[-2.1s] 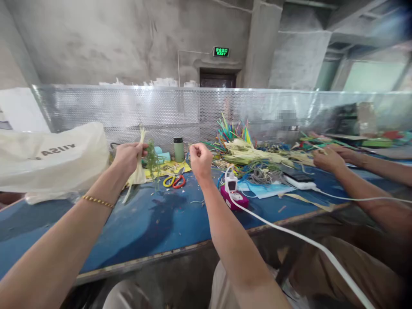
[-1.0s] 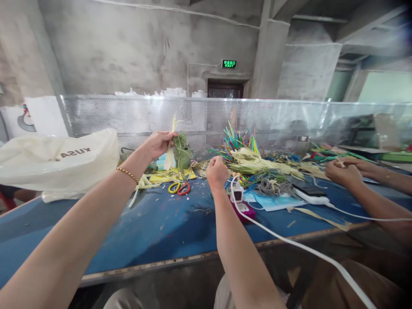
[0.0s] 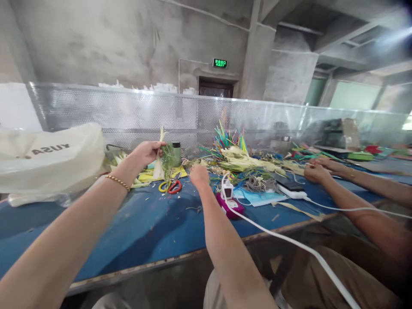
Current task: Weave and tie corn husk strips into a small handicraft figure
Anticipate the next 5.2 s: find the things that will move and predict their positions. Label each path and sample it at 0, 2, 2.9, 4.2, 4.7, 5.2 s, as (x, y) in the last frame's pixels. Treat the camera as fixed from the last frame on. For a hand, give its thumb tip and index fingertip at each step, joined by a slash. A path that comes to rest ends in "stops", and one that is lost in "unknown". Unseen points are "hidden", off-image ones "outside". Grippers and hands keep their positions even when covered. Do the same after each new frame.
pale corn husk bundle: (159, 160) (174, 167) (143, 188) (128, 208) (138, 194) hidden
tangle of green string: (169, 158) (194, 179) (184, 184) stops
left hand: (161, 146)/(164, 143) (181, 156)/(182, 154) (154, 174)/(156, 176) (156, 189)/(149, 193) (154, 173)/(155, 179) (159, 191)/(160, 197)
right hand: (193, 172)/(191, 173) (191, 153)/(188, 155) (168, 168)/(163, 168) (164, 177)/(164, 179) (157, 182)/(159, 185) (162, 180)/(161, 182)

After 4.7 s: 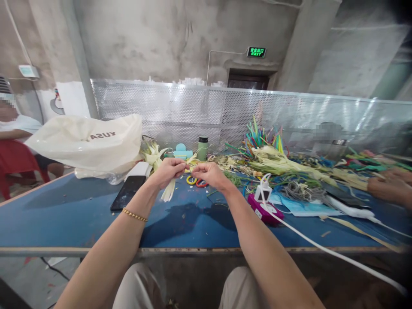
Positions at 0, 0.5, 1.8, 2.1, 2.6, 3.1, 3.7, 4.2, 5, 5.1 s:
pale corn husk bundle: (173, 184) hidden (169, 187) (170, 186) (171, 184) (180, 183) (190, 167) (189, 169) (173, 194) (174, 195)
left hand: (188, 166)/(188, 171) (191, 183)/(192, 190) (184, 167)/(184, 174) (183, 181)/(186, 187) (188, 165)/(185, 171) (191, 165)/(191, 166) (189, 166)/(191, 163) (188, 165)/(189, 169) (191, 171)/(190, 176) (191, 171)/(190, 176)
right hand: (190, 174)/(192, 177) (194, 173)/(193, 175) (187, 174)/(189, 179) (191, 176)/(191, 180) (187, 171)/(190, 176) (185, 168)/(187, 174) (194, 163)/(195, 168) (194, 162)/(193, 169) (197, 160)/(196, 167) (199, 161)/(195, 161)

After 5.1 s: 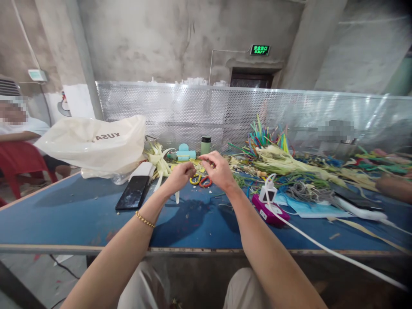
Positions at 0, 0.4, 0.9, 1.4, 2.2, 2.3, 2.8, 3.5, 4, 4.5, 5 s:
pale corn husk bundle: (178, 195) (178, 193) (176, 195) (181, 193) (180, 192) (182, 189) (183, 182) (188, 186) (181, 187) (180, 189) (176, 194)
left hand: (195, 171)/(194, 176) (194, 169)/(194, 175) (193, 173)/(196, 173) (192, 172)/(196, 171) (190, 168)/(194, 167) (189, 167)/(194, 167) (186, 164)/(184, 168) (190, 165)/(192, 171) (188, 164)/(189, 169) (192, 166)/(191, 170) (192, 169)/(191, 168)
right hand: (202, 162)/(198, 162) (199, 168)/(198, 170) (199, 168)/(195, 169) (198, 169)/(195, 172) (197, 168)/(193, 167) (197, 168)/(194, 169) (201, 169)/(201, 172) (200, 171)/(200, 174) (194, 170)/(197, 175) (202, 161)/(203, 169) (193, 168)/(192, 166)

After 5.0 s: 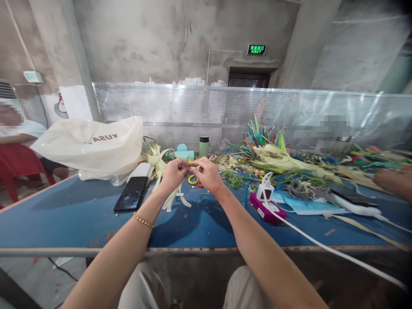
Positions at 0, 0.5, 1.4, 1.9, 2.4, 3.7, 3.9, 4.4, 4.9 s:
pale corn husk bundle: (174, 194) (183, 190) (185, 192) (183, 188) (183, 192) (184, 184) stops
left hand: (190, 169)/(188, 168) (193, 166)/(191, 166) (189, 169)/(194, 166) (190, 169)/(191, 172) (188, 168)/(191, 170) (181, 169)/(183, 171) (189, 167)/(190, 168) (189, 165)/(187, 166) (187, 163)/(185, 164)
right hand: (191, 168)/(189, 166) (190, 169)/(191, 170) (192, 167)/(194, 172) (193, 168)/(193, 170) (192, 169)/(194, 173) (196, 170)/(198, 175) (195, 171)/(196, 177) (198, 158)/(197, 166) (197, 157)/(202, 166)

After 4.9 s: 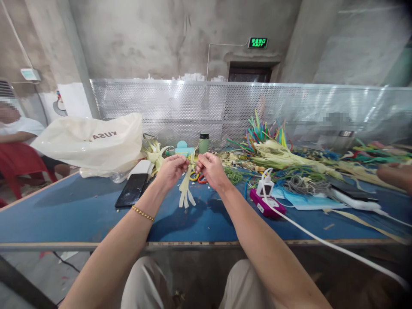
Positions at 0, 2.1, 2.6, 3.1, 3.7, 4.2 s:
pale corn husk bundle: (187, 182) (165, 181) (166, 180) (162, 176) (167, 181) (165, 180)
scissors with yellow and red handles: (198, 178) hidden (216, 155) (198, 170) (200, 168) (202, 167)
left hand: (187, 160)/(185, 161) (174, 160)/(179, 159) (178, 157)/(180, 160) (167, 152)/(167, 154) (184, 156)/(183, 160) (179, 159)/(181, 159)

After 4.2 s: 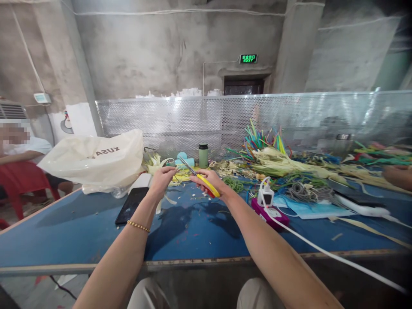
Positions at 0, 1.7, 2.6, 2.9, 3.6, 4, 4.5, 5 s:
pale corn husk bundle: (164, 193) (163, 192) (166, 181) (168, 181) (171, 183) (171, 183) (167, 181) (170, 183)
scissors with yellow and red handles: (200, 179) (200, 179) (194, 183) (194, 183) (194, 184) (193, 182) (188, 187) (189, 187)
left hand: (178, 171)/(179, 171) (175, 170)/(174, 174) (173, 171)/(174, 163) (172, 171)/(174, 163) (172, 168)/(175, 165) (175, 171)/(179, 167) (170, 168)/(166, 166) (174, 169)/(170, 163)
right hand: (188, 178)/(192, 178) (190, 177)/(195, 179) (185, 181)/(189, 187) (186, 182)/(190, 188) (185, 181)/(188, 188) (183, 179)/(189, 185) (178, 184)/(185, 189) (180, 185)/(184, 186)

